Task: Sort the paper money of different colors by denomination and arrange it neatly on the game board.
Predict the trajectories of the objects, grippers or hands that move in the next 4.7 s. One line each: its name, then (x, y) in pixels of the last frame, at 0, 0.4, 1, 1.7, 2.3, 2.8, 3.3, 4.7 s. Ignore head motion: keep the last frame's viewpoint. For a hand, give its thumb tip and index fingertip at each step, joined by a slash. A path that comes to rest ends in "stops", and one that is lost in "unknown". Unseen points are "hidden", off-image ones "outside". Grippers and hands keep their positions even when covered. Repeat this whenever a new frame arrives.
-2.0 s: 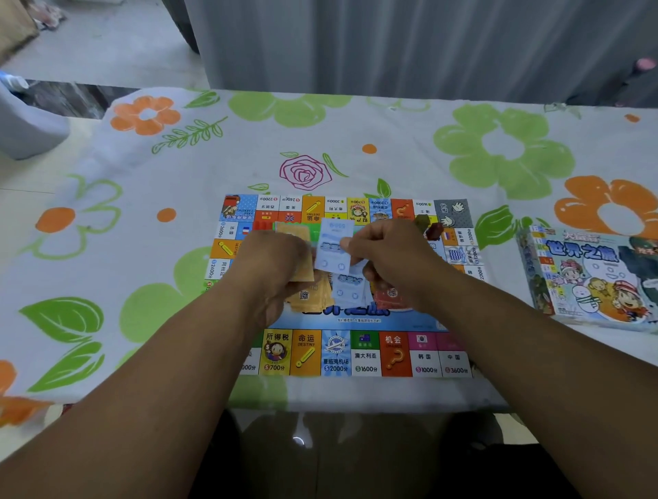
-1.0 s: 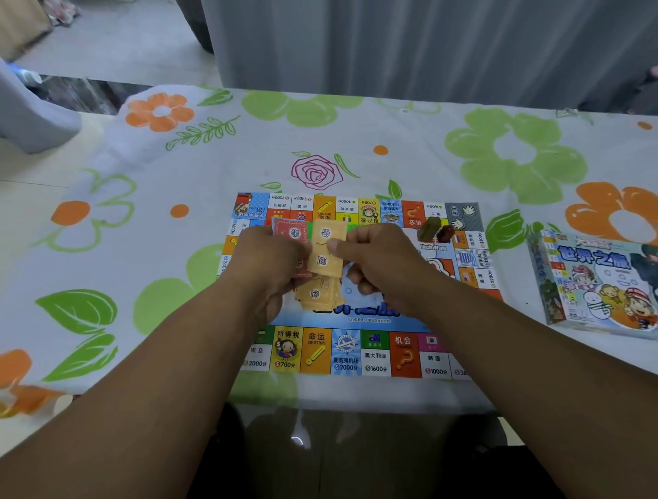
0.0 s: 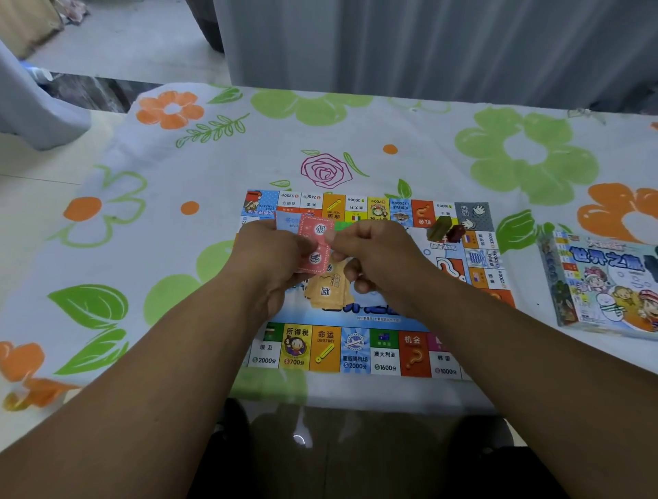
red paper note: (316, 245) (372, 244) (411, 280) hidden hidden hidden hidden hidden
blue paper note: hidden (320, 241) (352, 248) (366, 265) hidden hidden hidden hidden
blue paper note: hidden hidden hidden (320, 245) (335, 246) (373, 270) hidden hidden
blue paper note: hidden hidden hidden hidden hidden (324, 247) (338, 245) (355, 237)
left hand: (312, 244)/(311, 229) (330, 242)/(330, 231) (354, 257)/(355, 240) (323, 246)/(331, 235) (342, 250)/(341, 237) (317, 244)/(327, 231) (345, 249)/(341, 236) (328, 233)/(326, 226)
right hand: (326, 231)/(333, 249) (384, 241)/(387, 246) (414, 275)/(430, 273) (374, 264)/(385, 274) (357, 239)/(363, 261) (379, 267)/(392, 283) (363, 223)/(364, 255) (366, 233)/(372, 247)

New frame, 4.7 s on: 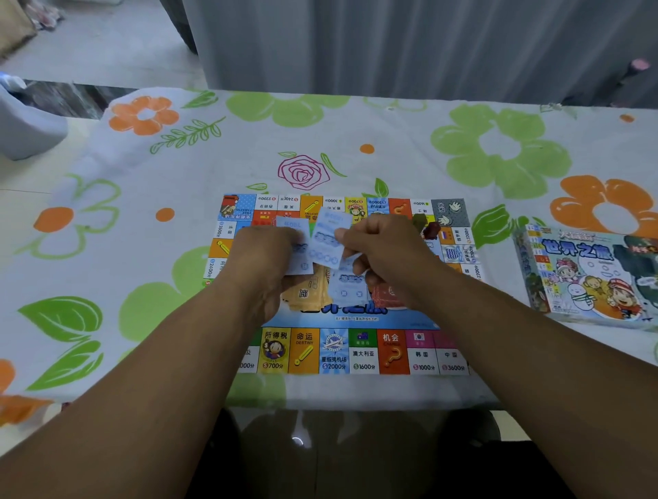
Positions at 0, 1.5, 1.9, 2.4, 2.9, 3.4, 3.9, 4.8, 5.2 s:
stack of red paper money: (387, 296) (387, 296) (387, 296) (387, 296) (396, 282) (395, 283) (394, 281) (403, 275) (404, 276)
blue paper note: (296, 245) (346, 277) hidden hidden hidden hidden hidden hidden hidden
red paper note: hidden (305, 250) (334, 251) (389, 279) hidden hidden hidden hidden hidden
left hand: (302, 235)/(299, 228) (311, 230)/(309, 230) (337, 234)/(333, 243) (358, 263)/(365, 262) (378, 278)/(390, 279) (380, 280)/(400, 280) (376, 278)/(390, 280) (378, 279)/(383, 283) (389, 282)/(388, 279)
right hand: (340, 233)/(346, 248) (357, 259)/(374, 274) (346, 245)/(352, 250) (400, 272)/(412, 280) (402, 282)/(416, 279) (404, 284)/(410, 278) (398, 280)/(403, 274) (405, 281)/(403, 272) (397, 279)/(399, 280)

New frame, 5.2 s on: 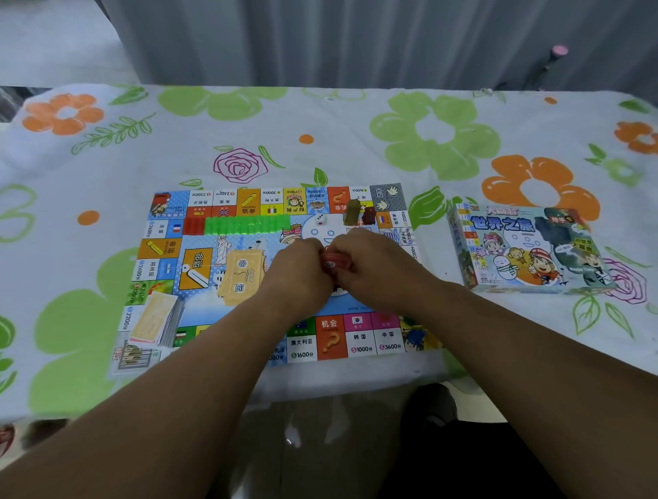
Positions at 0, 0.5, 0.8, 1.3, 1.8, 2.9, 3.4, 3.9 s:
stack of red paper money: (335, 261) (340, 272) (343, 273) (338, 256) (323, 245) (342, 247) (355, 245) (370, 254)
left hand: (324, 269)/(324, 266) (322, 267)/(325, 269) (324, 266)/(328, 267) (334, 260)/(335, 264) (324, 253)/(342, 246) (345, 248)/(349, 246) (344, 239)/(349, 240) (339, 258)/(350, 256)
right hand: (330, 264)/(333, 266) (333, 243)/(349, 269) (328, 243)/(338, 262) (348, 249)/(350, 252) (334, 234)/(333, 229) (354, 251)/(357, 250) (367, 248)/(372, 249) (382, 257)/(387, 257)

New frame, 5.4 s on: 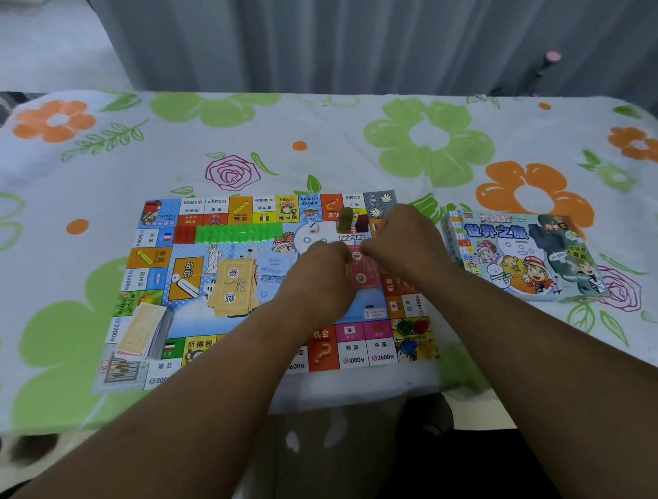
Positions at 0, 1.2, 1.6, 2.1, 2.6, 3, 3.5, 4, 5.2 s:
stack of red paper money: (363, 270) (352, 262) stops
stack of orange paper money: (232, 286) (218, 277) (205, 292) (212, 292) (207, 291) (193, 286) (197, 263) (228, 248) (246, 245)
left hand: (343, 277)/(349, 254) (228, 297)/(226, 268) (226, 301)/(221, 300) (221, 299)/(228, 297) (222, 301)/(224, 306) (196, 262)/(199, 248) (228, 261)/(237, 245) (259, 249)/(272, 242) (284, 258)/(302, 242)
right hand: (365, 247)/(381, 240) (244, 273)/(237, 252) (245, 273)/(241, 265) (239, 276)/(239, 268) (239, 271)/(234, 260) (237, 266)/(237, 251) (234, 238)/(228, 227) (272, 218)/(259, 207) (248, 204)/(260, 231)

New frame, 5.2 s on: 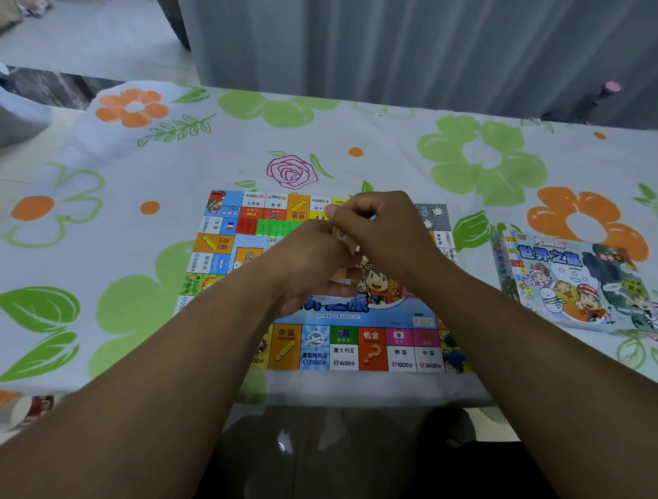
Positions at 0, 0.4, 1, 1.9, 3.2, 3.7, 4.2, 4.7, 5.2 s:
stack of orange paper money: (345, 243) (339, 253) (325, 248) (287, 247) (244, 257) (233, 264) stops
left hand: (352, 258)/(370, 245) (346, 244)/(364, 245) (324, 242)/(349, 243) (279, 241)/(288, 240) (216, 234)/(214, 237) (228, 248)/(221, 240) (237, 252)/(225, 244) stops
right hand: (327, 204)/(333, 230) (324, 201)/(339, 237) (340, 222)/(329, 216) (304, 242)/(313, 238) (264, 257)/(276, 256) (247, 260)/(263, 263) (260, 263)/(269, 264) (254, 262)/(267, 261) (255, 258)/(270, 260)

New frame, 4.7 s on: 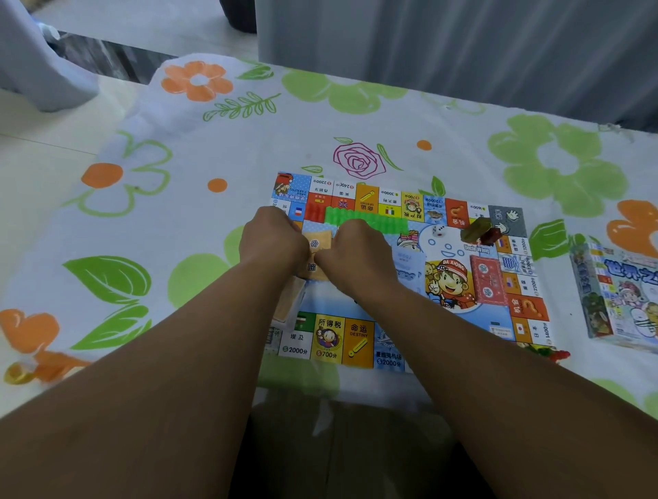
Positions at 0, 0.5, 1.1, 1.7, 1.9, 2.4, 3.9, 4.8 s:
stack of blue paper money: (409, 268) (409, 268) (409, 268) (420, 275) (420, 270) (419, 275) (432, 254) (437, 261)
left hand: (302, 241)/(291, 230) (299, 239)/(289, 228) (310, 224)/(307, 217) (407, 284)/(385, 268) (400, 294)/(387, 277) (392, 291)/(381, 263) (408, 256)/(409, 249) (397, 267)/(402, 248)
right hand: (323, 252)/(343, 251) (325, 247)/(343, 251) (371, 232)/(375, 236) (415, 265)/(413, 248) (401, 283)/(408, 253) (415, 274)/(416, 255) (438, 240)/(430, 221) (432, 259)/(419, 257)

